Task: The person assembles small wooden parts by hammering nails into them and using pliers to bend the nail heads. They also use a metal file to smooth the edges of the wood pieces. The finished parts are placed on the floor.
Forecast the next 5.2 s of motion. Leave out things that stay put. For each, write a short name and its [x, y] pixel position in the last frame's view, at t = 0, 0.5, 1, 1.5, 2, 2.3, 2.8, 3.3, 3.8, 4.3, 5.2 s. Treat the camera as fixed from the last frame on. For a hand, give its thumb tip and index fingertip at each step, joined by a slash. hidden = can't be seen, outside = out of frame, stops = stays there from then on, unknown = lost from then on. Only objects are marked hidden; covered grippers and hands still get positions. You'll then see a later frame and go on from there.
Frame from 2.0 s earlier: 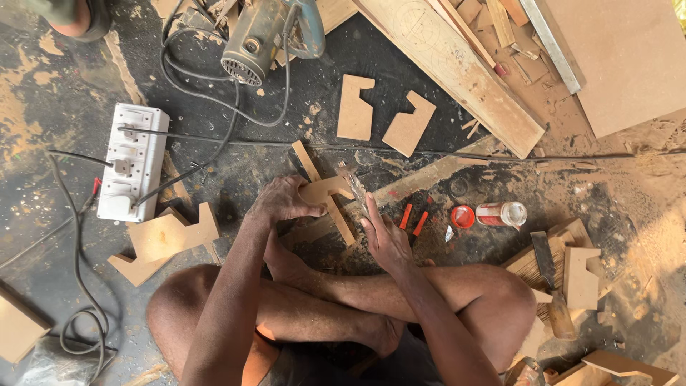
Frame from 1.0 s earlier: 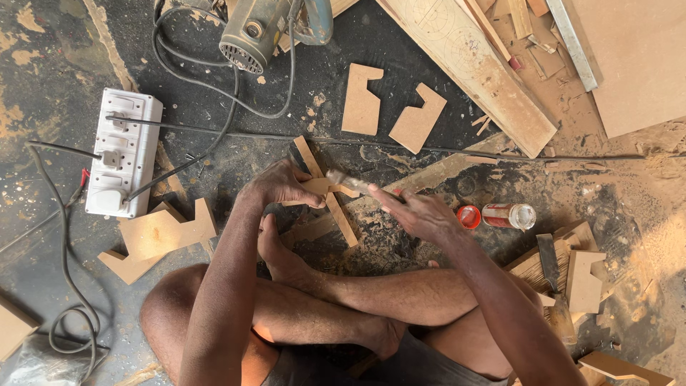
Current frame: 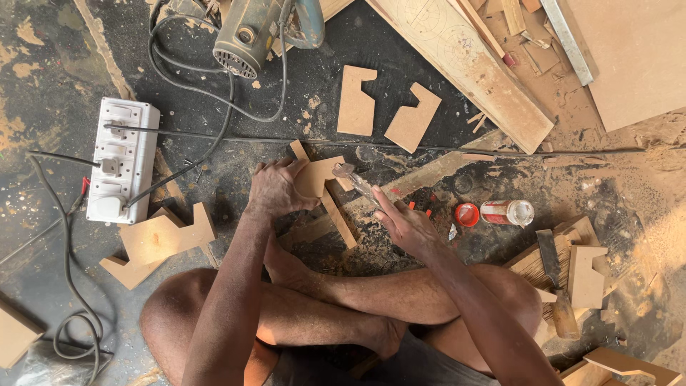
hammer: [360, 186] [357, 182] [350, 180] [353, 177] [351, 177] [350, 176] [346, 175] [350, 166] [344, 171] [357, 173] [346, 179]
left hand: [314, 210]/[305, 165] [309, 209]/[302, 161] [307, 213]/[296, 160] [303, 212]/[296, 159] [303, 211]/[296, 162] [311, 213]/[301, 171] [305, 203]/[301, 171] [303, 200]/[302, 172] [302, 202]/[303, 173] [305, 213]/[304, 164] [303, 211]/[300, 161]
right hand: [380, 216]/[379, 187] [375, 212]/[375, 183] [370, 210]/[369, 181] [369, 206]/[369, 179] [369, 207]/[370, 180] [370, 209]/[369, 182] [383, 197]/[364, 179] [383, 188]/[366, 171] [382, 195]/[363, 175] [377, 203]/[377, 175] [366, 207]/[363, 180]

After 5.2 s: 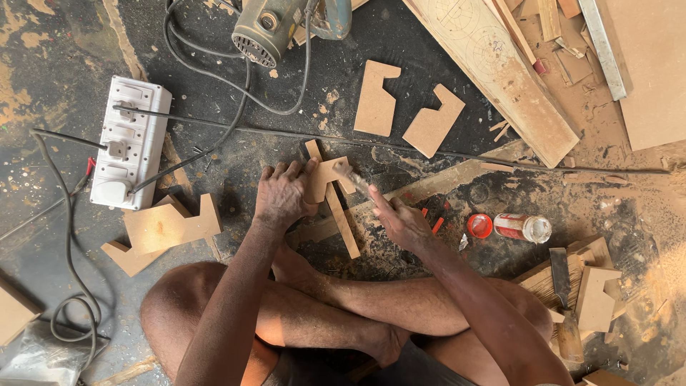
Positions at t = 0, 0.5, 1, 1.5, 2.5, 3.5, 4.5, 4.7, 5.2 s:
hammer: [358, 181] [363, 179] [356, 179] [357, 180] [385, 205] stops
orange-handled pincers: [432, 224] [432, 224] [432, 224] [432, 224] [447, 278] hidden hidden hidden hidden
notched MDF piece: [326, 177] [325, 177] [325, 177] [324, 178] [324, 213] outside outside outside outside
left hand: [311, 211]/[312, 159] [310, 212]/[311, 159] [310, 214]/[311, 159] [309, 214]/[311, 161] [304, 234]/[341, 206] outside outside outside outside
right hand: [376, 212]/[376, 185] [378, 208]/[379, 184] [377, 208]/[378, 183] [375, 212]/[375, 184] [410, 235]/[439, 220] outside outside outside outside

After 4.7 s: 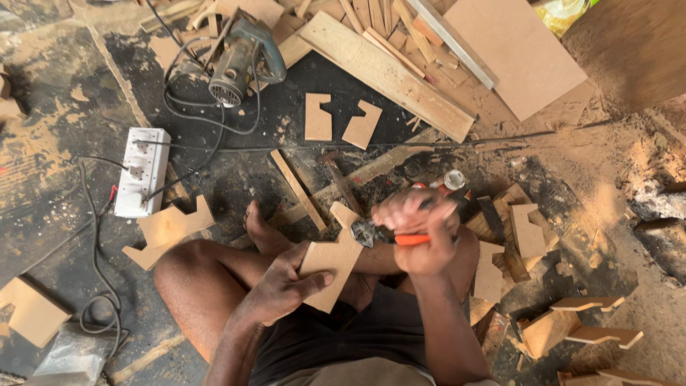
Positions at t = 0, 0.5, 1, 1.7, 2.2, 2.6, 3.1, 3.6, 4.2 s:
orange-handled pincers: [392, 233] [378, 232] [401, 191] [366, 218] [372, 224] [393, 203] [392, 202] [386, 192] [385, 180]
notched MDF piece: [332, 261] [328, 260] [295, 224] [299, 237] [304, 244] [291, 238] [290, 222] [307, 151] [290, 109]
left hand: [333, 275]/[335, 261] [328, 276]/[330, 261] [299, 244]/[295, 228] [319, 241]/[286, 215] [321, 251]/[307, 232] [310, 245]/[256, 204] [300, 229]/[285, 217] [305, 161]/[294, 156] [284, 113]/[273, 112]
right hand: [454, 204]/[413, 212] [444, 209]/[399, 209] [462, 177]/[425, 175] [430, 238]/[389, 212] [444, 207]/[404, 207] [464, 190]/[425, 179] [418, 184]/[405, 185] [413, 180]/[398, 186] [411, 176]/[395, 181]

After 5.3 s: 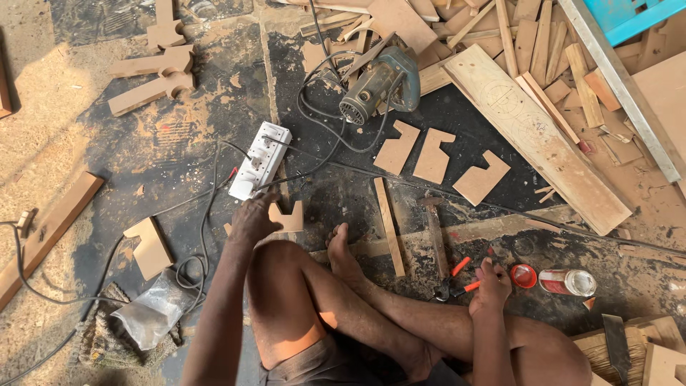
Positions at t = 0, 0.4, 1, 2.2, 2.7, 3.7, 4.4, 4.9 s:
notched MDF piece: [281, 219] [286, 217] [343, 259] [295, 329] [297, 328] [326, 331] [353, 309] [341, 306]
notched MDF piece: hidden hidden [336, 294] [307, 342] [309, 338] [341, 345] [361, 317] [349, 324]
left hand: [281, 228]/[275, 193] [281, 236]/[292, 204] [307, 295]/[300, 217] [318, 350]/[308, 310] [317, 340]/[311, 308] [350, 365]/[339, 304] [367, 361]/[348, 288] [353, 372]/[328, 290]
right hand: [486, 256]/[491, 263] [477, 259]/[493, 262] [397, 299]/[379, 274] [447, 292]/[441, 269] [457, 287]/[465, 268] outside outside outside

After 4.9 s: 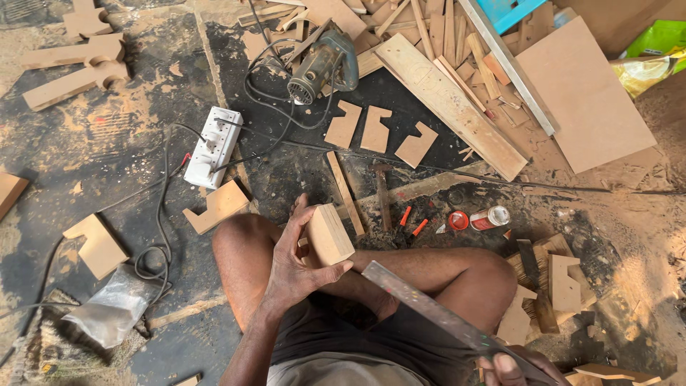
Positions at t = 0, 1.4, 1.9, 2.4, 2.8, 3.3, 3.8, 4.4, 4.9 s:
notched MDF piece: [324, 238] [326, 243] [326, 244] [326, 246] [325, 250] [339, 267] [314, 292] [324, 278] [366, 204]
notched MDF piece: [339, 231] [342, 235] [342, 236] [342, 237] [341, 242] [367, 257] [335, 287] [333, 285] [313, 294]
long flat metal tool (try square): [439, 313] [428, 314] [427, 315] [426, 320] [415, 324] [419, 332] [424, 315] [517, 350] [498, 350]
left hand: [347, 266]/[317, 208] [349, 274]/[324, 216] [349, 277]/[324, 218] [347, 276]/[320, 220] [347, 279]/[324, 230] [354, 290]/[340, 234] [324, 311]/[324, 261] [341, 295]/[333, 239] [373, 218]/[354, 191]
right hand: [508, 356]/[502, 358] [484, 347]/[481, 345] [483, 346]/[480, 346] [476, 357]/[475, 363] [469, 366]/[468, 375] [453, 359]/[454, 359] [452, 334]/[450, 333] [528, 377]/[516, 366] [492, 365]/[479, 356]

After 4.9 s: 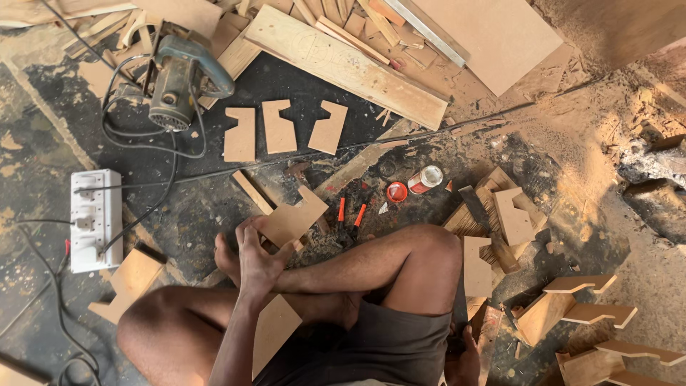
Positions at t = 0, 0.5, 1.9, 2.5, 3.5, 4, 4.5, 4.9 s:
hammer: [302, 178] [302, 178] [302, 178] [302, 178] [309, 182] [289, 191] [284, 196] [283, 196]
notched MDF piece: [292, 219] [295, 228] [196, 212] stops
notched MDF piece: [273, 330] [273, 330] [278, 328] [269, 242] [273, 200] stops
long flat metal tool (try square): [471, 308] [458, 311] hidden hidden hidden hidden hidden hidden
left hand: [295, 243]/[264, 221] [304, 246]/[277, 220] [260, 289]/[226, 258] [259, 274]/[231, 233] [264, 220]/[245, 181] stops
right hand: [470, 323]/[456, 318] [468, 317]/[462, 312] [193, 242]/[187, 236] [477, 300]/[486, 305] [306, 209]/[317, 198] [299, 212]/[297, 184] [301, 216]/[295, 191] [301, 215]/[294, 191]

